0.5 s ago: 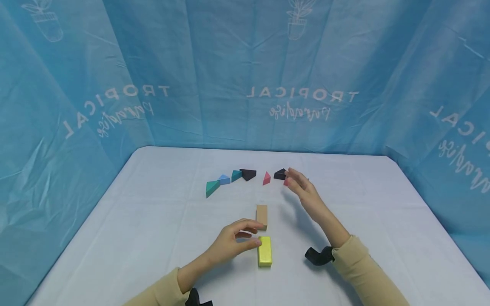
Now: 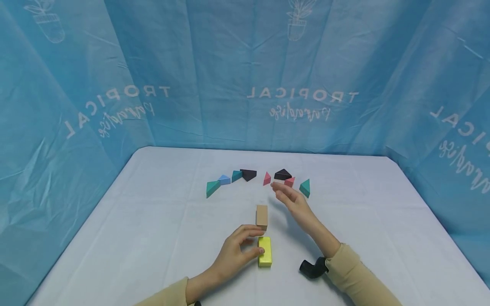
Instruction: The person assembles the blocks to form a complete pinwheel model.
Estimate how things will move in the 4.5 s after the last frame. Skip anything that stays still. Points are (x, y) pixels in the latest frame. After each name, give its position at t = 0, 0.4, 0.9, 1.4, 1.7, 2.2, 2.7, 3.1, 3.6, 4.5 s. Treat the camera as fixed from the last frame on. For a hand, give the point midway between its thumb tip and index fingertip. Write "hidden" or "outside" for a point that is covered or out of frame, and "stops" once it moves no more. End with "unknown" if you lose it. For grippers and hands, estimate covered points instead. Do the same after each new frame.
right hand: (268, 188) (262, 203) (259, 211) (259, 213) (260, 215) (261, 218) stops

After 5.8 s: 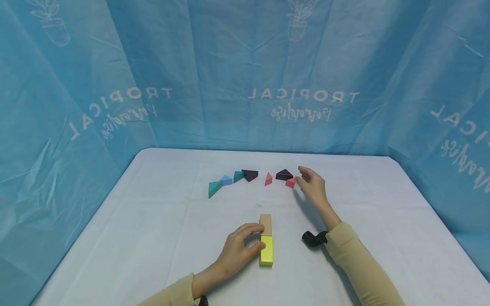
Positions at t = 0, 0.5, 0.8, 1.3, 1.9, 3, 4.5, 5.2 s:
small pink triangular block: (290, 183) (290, 183) (290, 183) (291, 182) (293, 176) (290, 174) (265, 200) (264, 204)
right hand: (291, 172) (289, 176) (288, 178) (289, 181) (291, 175) (288, 173) (262, 199) (260, 203)

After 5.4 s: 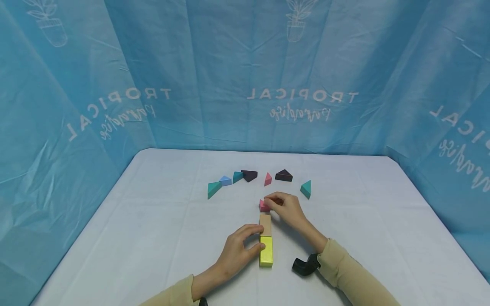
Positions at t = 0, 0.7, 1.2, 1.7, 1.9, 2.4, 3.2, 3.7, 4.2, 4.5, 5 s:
large teal triangular block: (306, 189) (306, 189) (306, 189) (306, 189) (306, 189) (307, 187) (309, 186) (313, 180) (307, 179) (297, 183) (281, 193)
right hand: (259, 200) (258, 207) (258, 209) (284, 179) (298, 176) (301, 182) (299, 184) (305, 179) (299, 178) (290, 183) (274, 192)

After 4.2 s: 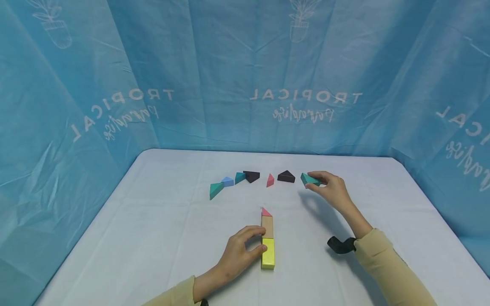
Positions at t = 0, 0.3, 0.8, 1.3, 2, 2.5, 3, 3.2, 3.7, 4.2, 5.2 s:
large teal triangular block: (309, 180) (300, 184) (283, 195) (273, 202) (272, 209) stops
right hand: (301, 179) (292, 184) (276, 194) (267, 202) (265, 209) (268, 207) (268, 207) (269, 201) (272, 177) (264, 176) (267, 182)

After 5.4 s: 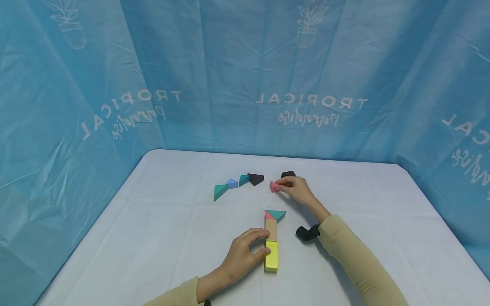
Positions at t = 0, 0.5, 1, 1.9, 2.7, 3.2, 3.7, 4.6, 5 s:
small pink triangular block: (274, 186) (276, 185) (271, 194) (268, 202) stops
right hand: (271, 184) (273, 183) (268, 192) (262, 197) (262, 203) (263, 205) (263, 203) (266, 199) (266, 199)

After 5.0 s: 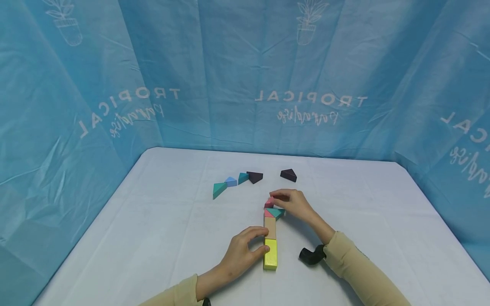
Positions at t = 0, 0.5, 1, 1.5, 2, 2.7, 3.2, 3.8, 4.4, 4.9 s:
right hand: (265, 197) (265, 200) (266, 200) (283, 167) (285, 170) (287, 174) (287, 173) (288, 170) (285, 173) (284, 173)

